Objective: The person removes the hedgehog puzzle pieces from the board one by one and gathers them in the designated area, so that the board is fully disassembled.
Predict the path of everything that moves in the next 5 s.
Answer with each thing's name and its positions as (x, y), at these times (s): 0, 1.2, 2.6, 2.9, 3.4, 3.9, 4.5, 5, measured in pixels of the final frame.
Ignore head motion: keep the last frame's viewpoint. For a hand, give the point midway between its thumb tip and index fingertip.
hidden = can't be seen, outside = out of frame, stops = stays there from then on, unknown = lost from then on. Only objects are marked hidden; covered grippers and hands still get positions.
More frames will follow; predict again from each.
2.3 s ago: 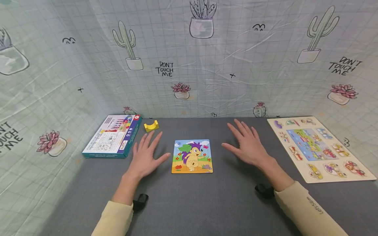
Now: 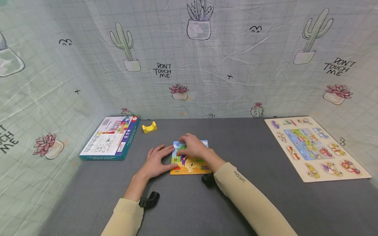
blue and green corner puzzle piece: (180, 147) (180, 146) (193, 140) (201, 140) (212, 139) (217, 139) stops
right hand: (176, 147) (177, 147) (191, 137) (199, 137) (211, 137) (215, 136) (214, 137) (214, 142)

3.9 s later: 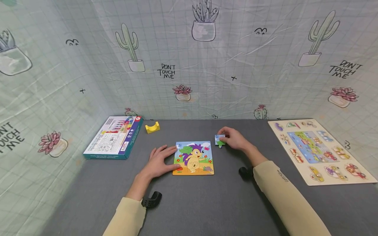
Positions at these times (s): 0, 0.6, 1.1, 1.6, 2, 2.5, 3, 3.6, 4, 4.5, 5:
right hand: (218, 137) (217, 138) (217, 143) (217, 142) (217, 139) (198, 137) (189, 147) stops

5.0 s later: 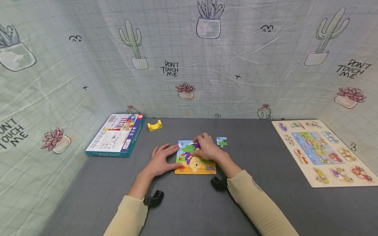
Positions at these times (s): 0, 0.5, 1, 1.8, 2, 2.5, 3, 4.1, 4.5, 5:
green and purple edge puzzle piece: (196, 146) (196, 145) (197, 145) (199, 142) (202, 140) (217, 140) (228, 141) (235, 142) stops
right hand: (191, 149) (191, 147) (193, 144) (197, 139) (200, 137) (215, 137) (227, 138) (235, 138) (236, 141) (236, 141)

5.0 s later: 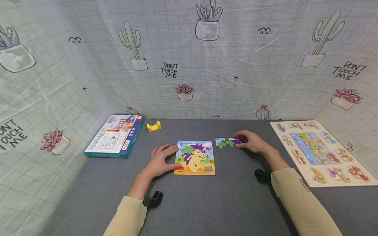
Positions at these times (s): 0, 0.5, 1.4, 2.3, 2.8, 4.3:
right hand: (235, 141) (235, 141) (212, 141) (202, 149) (202, 148) (207, 140)

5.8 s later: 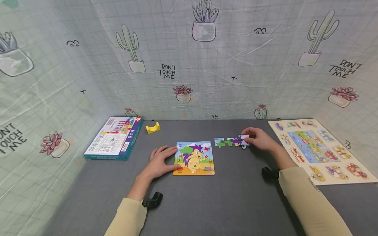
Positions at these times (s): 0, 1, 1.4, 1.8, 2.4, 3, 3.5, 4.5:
right hand: (242, 138) (245, 140) (245, 142) (242, 138) (210, 141) (185, 151) (183, 156) (183, 156)

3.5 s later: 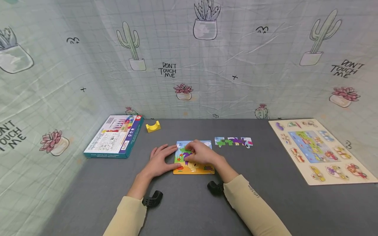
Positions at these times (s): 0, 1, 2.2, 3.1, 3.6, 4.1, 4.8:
red flower edge puzzle piece: (182, 157) (183, 156) (195, 148) (221, 152) stops
right hand: (183, 155) (184, 155) (196, 143) (223, 149) stops

